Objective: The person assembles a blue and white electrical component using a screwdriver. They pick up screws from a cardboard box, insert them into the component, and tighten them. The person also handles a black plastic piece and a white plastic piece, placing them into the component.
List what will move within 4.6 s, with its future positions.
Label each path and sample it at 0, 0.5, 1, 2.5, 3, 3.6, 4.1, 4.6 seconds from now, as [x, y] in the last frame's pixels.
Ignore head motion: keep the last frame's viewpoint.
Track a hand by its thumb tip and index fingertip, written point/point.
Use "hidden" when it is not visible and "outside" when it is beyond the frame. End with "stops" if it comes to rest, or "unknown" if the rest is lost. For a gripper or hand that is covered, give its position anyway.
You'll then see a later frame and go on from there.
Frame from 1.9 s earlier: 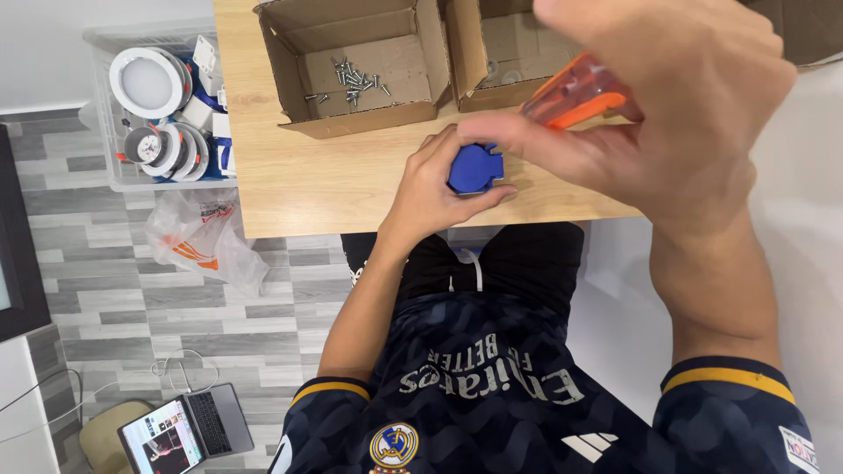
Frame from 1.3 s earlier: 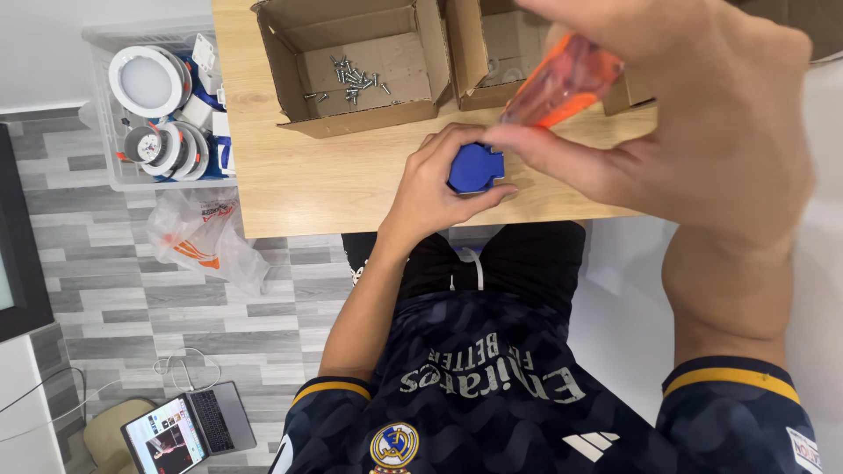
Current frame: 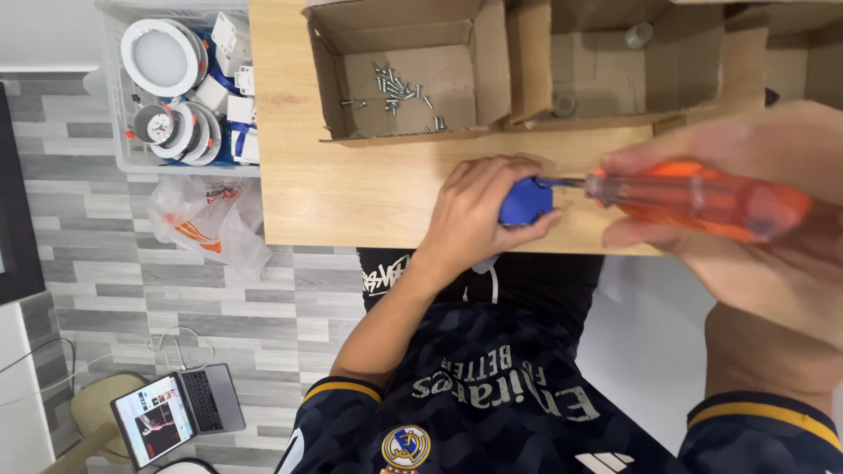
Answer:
orange-handled screwdriver: [639, 192] [743, 270] [706, 139] hidden [694, 276] [674, 262] [671, 272] [664, 285]
small silver screw: hidden hidden hidden hidden [478, 262] [471, 253] [460, 258] [458, 261]
left hand: [562, 220]/[539, 179] [558, 211]/[537, 177] [568, 229]/[524, 167] [469, 240]/[456, 211] [483, 284]/[480, 245] [487, 264]/[482, 256] [477, 268]/[476, 259] [472, 269]/[471, 264]
right hand: [639, 242]/[631, 169] [720, 274]/[704, 276] [723, 180]/[723, 117] unknown

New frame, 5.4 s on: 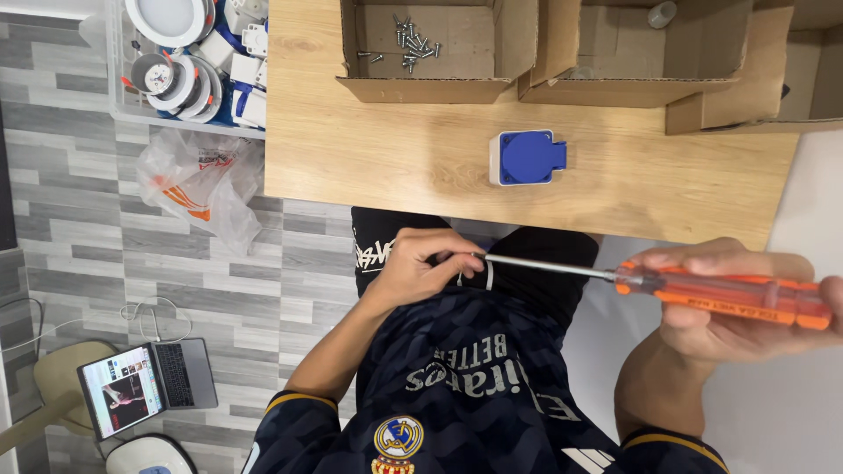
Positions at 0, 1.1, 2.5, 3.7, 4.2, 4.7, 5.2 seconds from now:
orange-handled screwdriver: [648, 282] [422, 270] [574, 102] [592, 78] [595, 96] [585, 94] [627, 56]
blue and white electrical socket: [527, 157] [527, 157] [541, 161] [540, 166] [537, 156] [546, 170] [544, 159]
left hand: [483, 267]/[486, 264] [446, 295]/[418, 245] [573, 132]/[608, 45] [662, 107]/[624, 59] [597, 45]/[655, 30] [680, 125]/[654, 32] [613, 90]/[634, 32]
right hand: [682, 312]/outside [506, 217]/[567, 159] [520, 195]/[555, 129] [520, 195]/[560, 119] [518, 195]/[552, 129] [518, 194]/[556, 107] [517, 195]/[557, 125]

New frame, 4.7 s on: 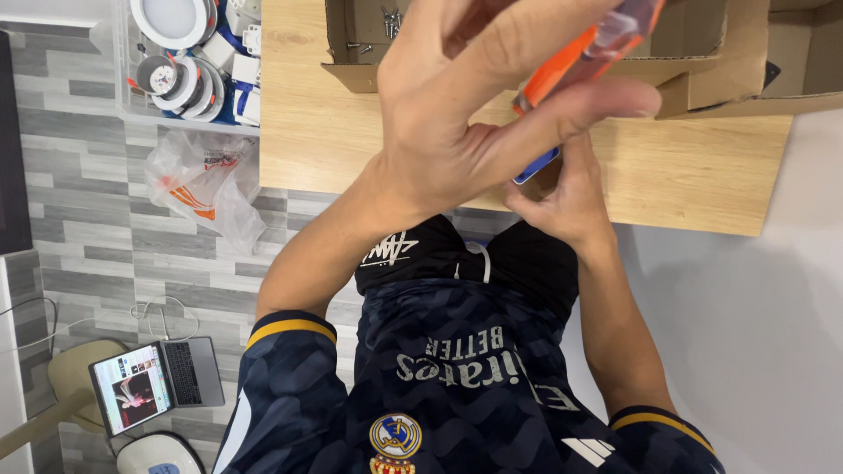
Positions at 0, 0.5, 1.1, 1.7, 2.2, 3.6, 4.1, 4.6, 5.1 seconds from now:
orange-handled screwdriver: [551, 79] [583, 39] [554, 61] [560, 75] [559, 77] [547, 63] [568, 69] [550, 73] [548, 63]
blue and white electrical socket: [535, 162] [533, 152] [527, 149] [534, 158] [520, 142] [530, 150] stops
left hand: [646, 108]/[607, 15] [574, 73]/[588, 15] [532, 68]/[553, 3] [571, 110]/[557, 17] [602, 129]/[546, 26] [531, 99]/[537, 9] [543, 99]/[558, 17] [596, 124]/[546, 11] [521, 99]/[556, 10]
right hand: [508, 187]/[542, 100] [508, 188]/[545, 117] [504, 185]/[540, 119] stops

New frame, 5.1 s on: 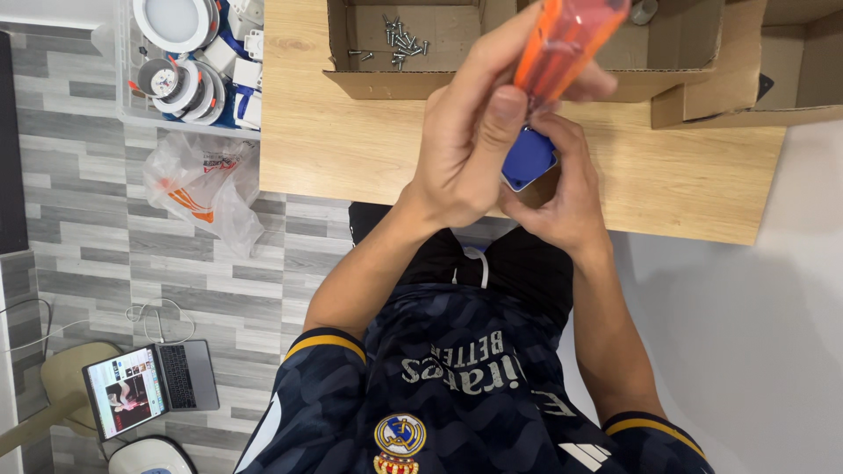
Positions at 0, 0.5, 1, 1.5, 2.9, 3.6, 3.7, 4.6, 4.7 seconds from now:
orange-handled screwdriver: [547, 72] [551, 72] [537, 70] [535, 68] [569, 116] outside outside [331, 7] [333, 6]
left hand: [520, 107]/[555, 21] [551, 114]/[514, 8] [507, 129]/[524, 33] [505, 106]/[527, 33] [568, 83]/[629, 126] [259, 20]/outside [229, 28]/outside [340, 40]/outside [340, 43]/outside
right hand: [500, 191]/[536, 127] [501, 194]/[540, 124] [502, 195]/[534, 130] [500, 190]/[545, 122] [507, 192]/[533, 146] [502, 190]/[535, 131] [501, 190]/[534, 131] [495, 187]/[523, 124] [493, 187]/[523, 123]

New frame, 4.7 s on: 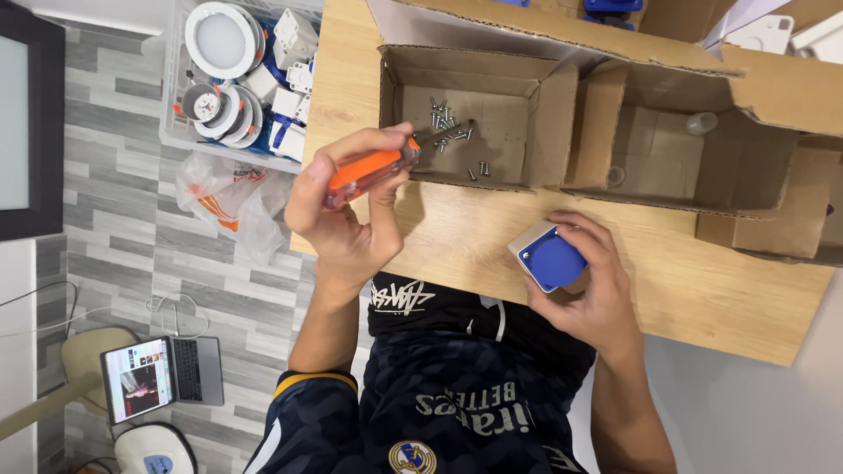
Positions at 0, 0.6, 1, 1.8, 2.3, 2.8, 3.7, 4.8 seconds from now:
orange-handled screwdriver: [391, 158] [396, 176] [400, 188] [334, 256] [328, 264] [409, 285] [426, 276] [374, 290]
small silver screw: hidden hidden hidden [485, 180] [527, 219] [615, 296] [592, 278] [598, 300]
left hand: [391, 173]/[326, 170] [403, 184]/[337, 176] [407, 193]/[351, 185] [351, 251]/[217, 331] [329, 265]/[156, 323] [405, 292]/[280, 272] [426, 281]/[326, 255] [365, 304]/[224, 282]
right hand: [524, 283]/[563, 236] [524, 284]/[563, 237] [524, 287]/[563, 238] [525, 287]/[562, 240] [521, 297]/[565, 246] [584, 301]/[623, 271] [591, 287]/[606, 284] [554, 308]/[568, 259]

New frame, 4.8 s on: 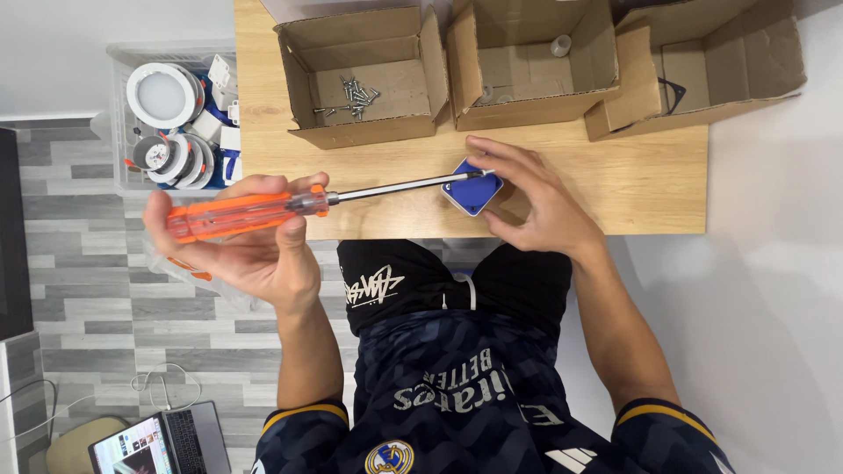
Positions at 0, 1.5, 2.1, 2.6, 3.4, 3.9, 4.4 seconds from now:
orange-handled screwdriver: [300, 204] [489, 181] [495, 170] [493, 162] [499, 176] [498, 164] [501, 171]
blue and white electrical socket: [473, 187] [456, 186] [451, 175] [458, 175] [460, 188] [456, 172] [463, 183]
small silver screw: [448, 187] hidden [439, 173] [438, 174] hidden hidden hidden
small silver screw: [489, 171] hidden hidden [470, 194] [462, 195] stops
left hand: [295, 217]/[161, 206] [470, 192]/[499, 133] [527, 192]/[520, 142] [534, 219]/[544, 110] [550, 201]/[546, 126] [476, 172]/[526, 107] [517, 190]/[521, 111]
right hand: [482, 220]/[472, 163] [452, 210]/[472, 178] [463, 198]/[465, 185] [456, 209]/[468, 160] [475, 185]/[494, 197] [457, 206]/[472, 178] [455, 216]/[483, 193]

